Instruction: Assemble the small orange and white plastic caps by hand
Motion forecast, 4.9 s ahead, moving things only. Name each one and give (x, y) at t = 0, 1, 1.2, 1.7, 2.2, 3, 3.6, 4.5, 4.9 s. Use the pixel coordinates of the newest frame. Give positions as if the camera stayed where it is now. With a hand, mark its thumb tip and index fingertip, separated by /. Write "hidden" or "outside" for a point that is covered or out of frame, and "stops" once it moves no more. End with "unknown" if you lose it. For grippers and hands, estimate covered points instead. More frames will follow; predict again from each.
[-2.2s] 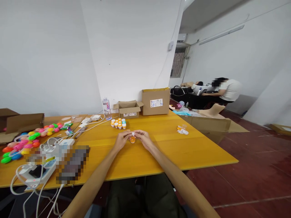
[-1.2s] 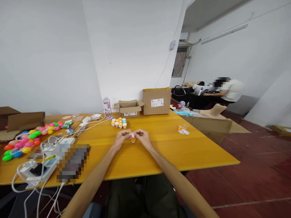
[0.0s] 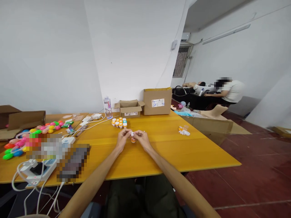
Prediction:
right hand: (131, 134)/(132, 135) (129, 136)/(129, 133) (132, 134)/(130, 132) (134, 133)/(130, 133) (132, 134)/(130, 133) (132, 133)/(131, 133) (133, 132)/(133, 130) (138, 135)/(137, 135) (134, 134)/(131, 136)

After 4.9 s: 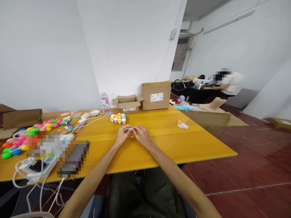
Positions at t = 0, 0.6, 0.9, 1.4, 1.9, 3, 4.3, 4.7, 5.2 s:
left hand: (133, 130)/(132, 128) (134, 130)/(134, 128) (134, 131)/(133, 127) (132, 130)/(133, 127) (133, 130)/(133, 125) (132, 127)/(133, 129) (134, 137)/(134, 133) (133, 132)/(133, 132) (132, 130)/(132, 131)

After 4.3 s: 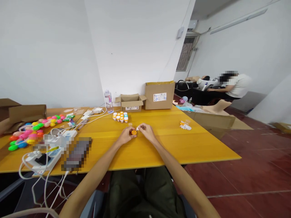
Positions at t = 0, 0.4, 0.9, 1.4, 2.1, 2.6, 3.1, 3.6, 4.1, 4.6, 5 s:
left hand: (136, 136)/(135, 132) (135, 131)/(135, 130) (134, 129)/(134, 130) (134, 130)/(134, 128) (135, 128)/(135, 129) (136, 135)/(136, 130) (135, 130)/(135, 126) stops

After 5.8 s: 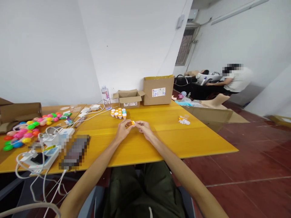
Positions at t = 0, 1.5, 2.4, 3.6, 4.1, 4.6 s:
small orange plastic cap: (133, 123) (132, 129) stops
left hand: (135, 125)/(133, 122) (135, 130)/(136, 129) (137, 132)/(136, 128) (137, 132)/(136, 129) stops

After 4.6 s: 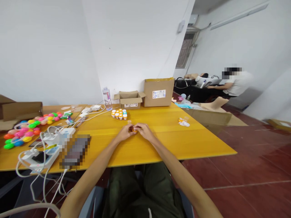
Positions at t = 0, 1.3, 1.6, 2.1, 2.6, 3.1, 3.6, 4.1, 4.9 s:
small orange plastic cap: (134, 130) (134, 130) (134, 130) (133, 130) (133, 129) (133, 125) stops
small white printed plastic piece: hidden (135, 128) (134, 128) (133, 128) (133, 128) (131, 123) stops
left hand: (137, 132)/(135, 131) (136, 133)/(134, 131) (136, 133)/(134, 132) (136, 133)/(133, 132) (136, 133)/(133, 132) (135, 126)/(135, 122) (135, 127)/(135, 122) (136, 128)/(136, 122) (134, 124)/(133, 125)
right hand: (134, 128)/(132, 130) (133, 128)/(133, 131) (133, 128)/(134, 131) (133, 129)/(132, 131) (132, 129)/(132, 130) (134, 124)/(133, 126) (134, 123)/(134, 125) stops

